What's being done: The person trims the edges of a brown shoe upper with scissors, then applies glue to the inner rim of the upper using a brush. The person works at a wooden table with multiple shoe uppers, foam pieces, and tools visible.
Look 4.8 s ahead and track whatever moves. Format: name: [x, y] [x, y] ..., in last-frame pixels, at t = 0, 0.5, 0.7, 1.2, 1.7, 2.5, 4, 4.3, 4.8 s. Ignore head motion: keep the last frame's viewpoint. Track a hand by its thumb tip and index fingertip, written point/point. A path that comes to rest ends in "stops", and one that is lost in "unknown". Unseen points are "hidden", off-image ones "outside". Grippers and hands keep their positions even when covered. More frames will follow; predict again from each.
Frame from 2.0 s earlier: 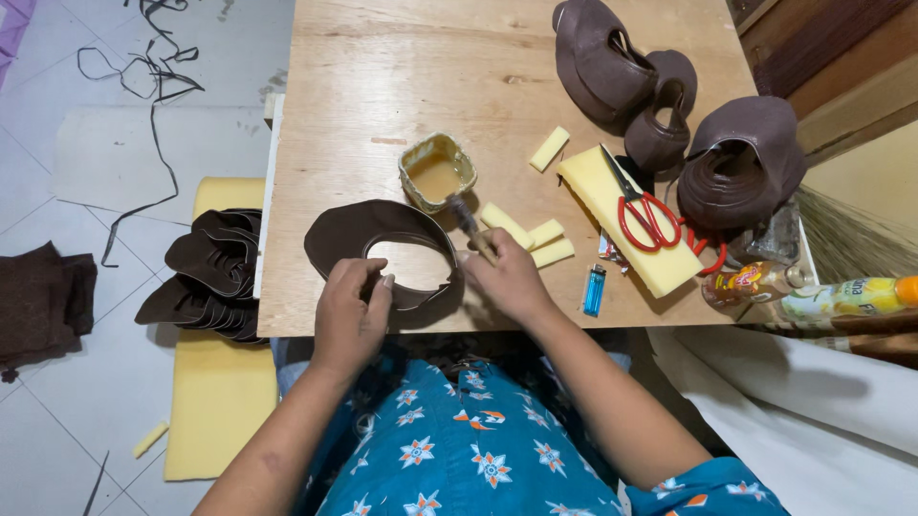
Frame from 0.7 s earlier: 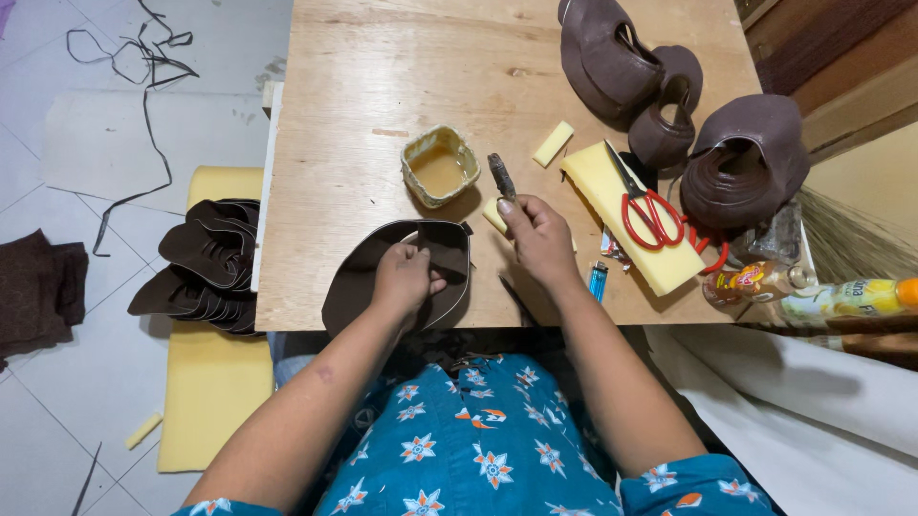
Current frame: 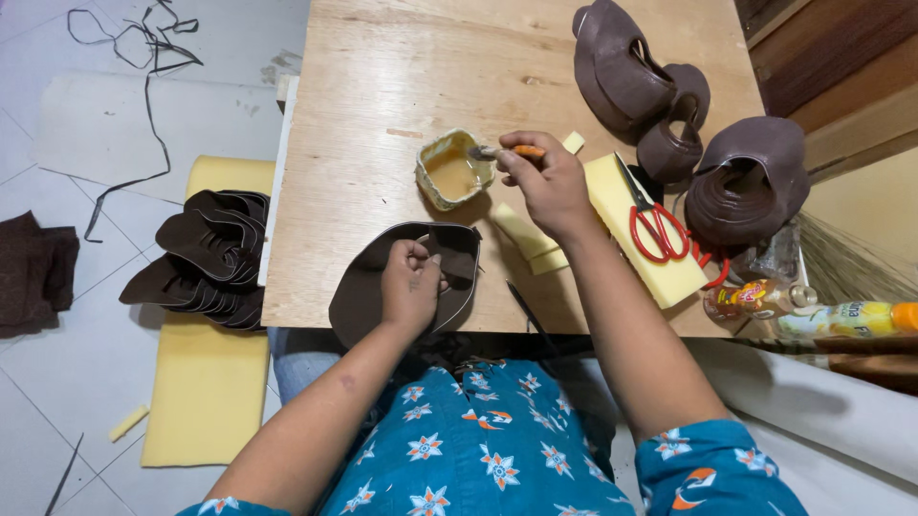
brown leather shoe upper: [399, 278] [395, 277] [396, 277] [398, 278] [397, 277] [398, 275] [363, 261] stops
orange-handled glue brush: [508, 152] [485, 131] [506, 158] [490, 232] [478, 249] [462, 253] [471, 153] [461, 160] [478, 197]
left hand: [441, 251]/[429, 249] [437, 254]/[430, 231] [435, 254]/[428, 231] [437, 253]/[431, 231] [436, 255]/[430, 230] [436, 257]/[426, 225] [385, 230]/[347, 202] [383, 230]/[351, 199] [387, 233]/[356, 203]
right hand: [504, 155]/[503, 143] [479, 144]/[484, 131] [498, 164]/[503, 150] [499, 229]/[494, 220] [486, 255]/[482, 243] [469, 278]/[466, 258] [472, 153]/[477, 146] [452, 155]/[459, 147] [487, 189]/[486, 181]

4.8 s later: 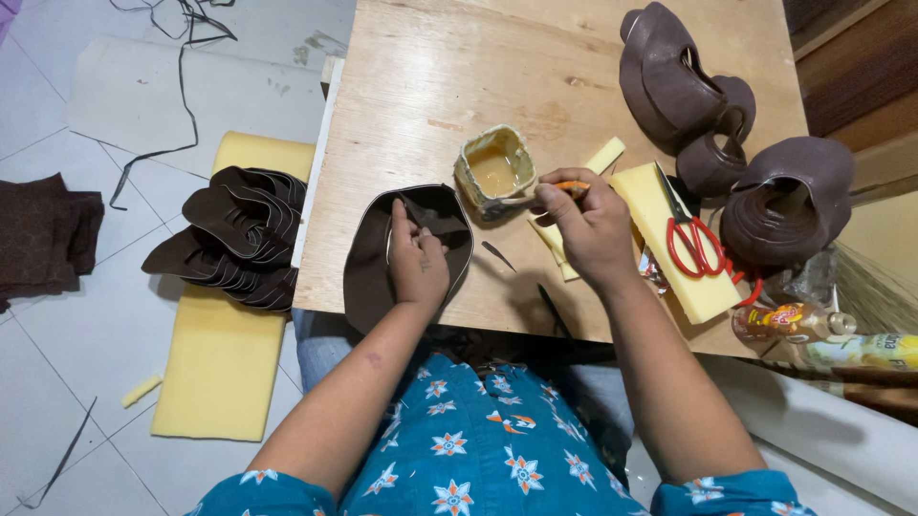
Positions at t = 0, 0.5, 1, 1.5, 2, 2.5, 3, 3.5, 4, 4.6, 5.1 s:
orange-handled glue brush: [534, 196] [467, 207] [463, 209] [505, 195] [521, 151] [534, 177] [487, 208] [500, 219] [483, 209] [485, 209] [477, 215]
left hand: [429, 226]/[399, 193] [422, 223]/[390, 186] [430, 236]/[412, 191] [432, 242]/[419, 191] [435, 241]/[413, 195] [438, 241]/[416, 194] [442, 242]/[425, 195] [436, 241]/[415, 194] [432, 227]/[410, 188] [435, 220]/[429, 201] [430, 217]/[434, 220]
right hand: [546, 190]/[543, 181] [474, 203]/[476, 197] [463, 215]/[470, 201] [523, 175]/[521, 175] [517, 147]/[529, 141] [525, 179]/[539, 165] [477, 207]/[490, 199] [504, 197]/[507, 198] [487, 203]/[489, 198] [491, 202]/[493, 199] [484, 213]/[487, 208]

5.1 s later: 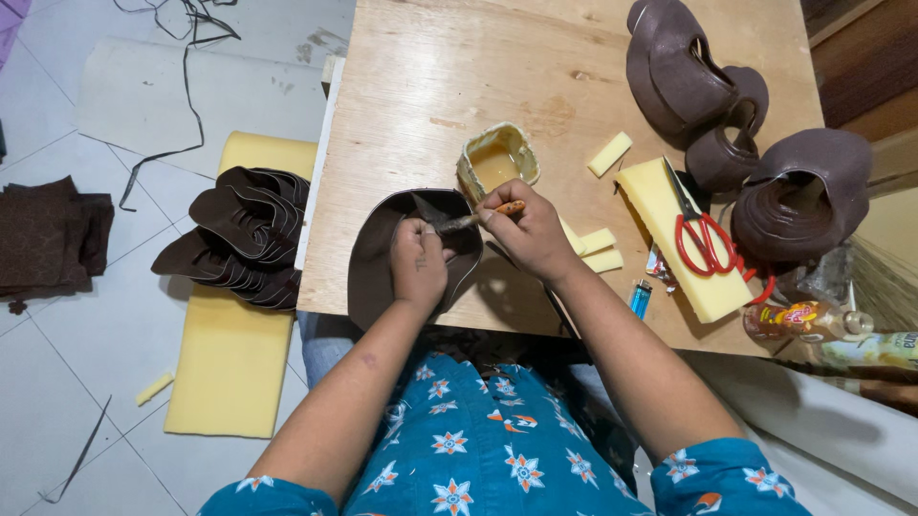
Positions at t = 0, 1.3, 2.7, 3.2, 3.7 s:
brown leather shoe upper: [409, 257] [408, 257] [389, 134] [404, 144] [382, 143]
orange-handled glue brush: [479, 216] [498, 191] [510, 263] [544, 176] [527, 146]
left hand: [432, 219]/[436, 222] [435, 226]/[433, 226] [474, 245]/[471, 238] [417, 231]/[398, 213] [388, 236]/[373, 211]
right hand: [486, 215]/[489, 210] [523, 172]/[516, 174] [489, 215]/[485, 216] [566, 142]/[549, 155] [515, 145]/[525, 141]

